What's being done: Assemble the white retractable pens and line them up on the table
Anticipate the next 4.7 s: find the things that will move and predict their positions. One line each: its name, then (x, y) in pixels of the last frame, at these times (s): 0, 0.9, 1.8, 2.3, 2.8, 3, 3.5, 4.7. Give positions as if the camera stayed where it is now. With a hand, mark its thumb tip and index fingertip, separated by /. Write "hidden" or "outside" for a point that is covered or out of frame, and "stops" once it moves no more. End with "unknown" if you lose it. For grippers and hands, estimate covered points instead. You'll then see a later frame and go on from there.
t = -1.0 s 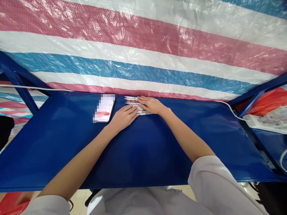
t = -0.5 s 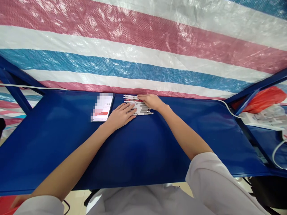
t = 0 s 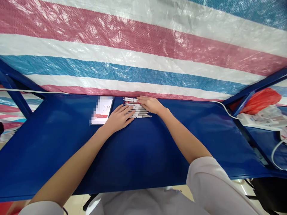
white retractable pen: (139, 116) (139, 116) (141, 117) (141, 118) (138, 120) (139, 119) (143, 123) (144, 121)
left hand: (133, 118)/(135, 113) (133, 136)/(134, 126) (137, 120)/(139, 119) (137, 120)/(139, 120) (135, 122)/(136, 122) (134, 122)/(136, 122) (141, 127)/(144, 125) (146, 123)/(147, 122)
right hand: (141, 104)/(136, 102) (145, 135)/(144, 124) (146, 133)/(146, 124) (147, 134)/(146, 124) (147, 132)/(146, 124) (147, 131)/(146, 123) (151, 112)/(151, 110) (151, 109)/(150, 108)

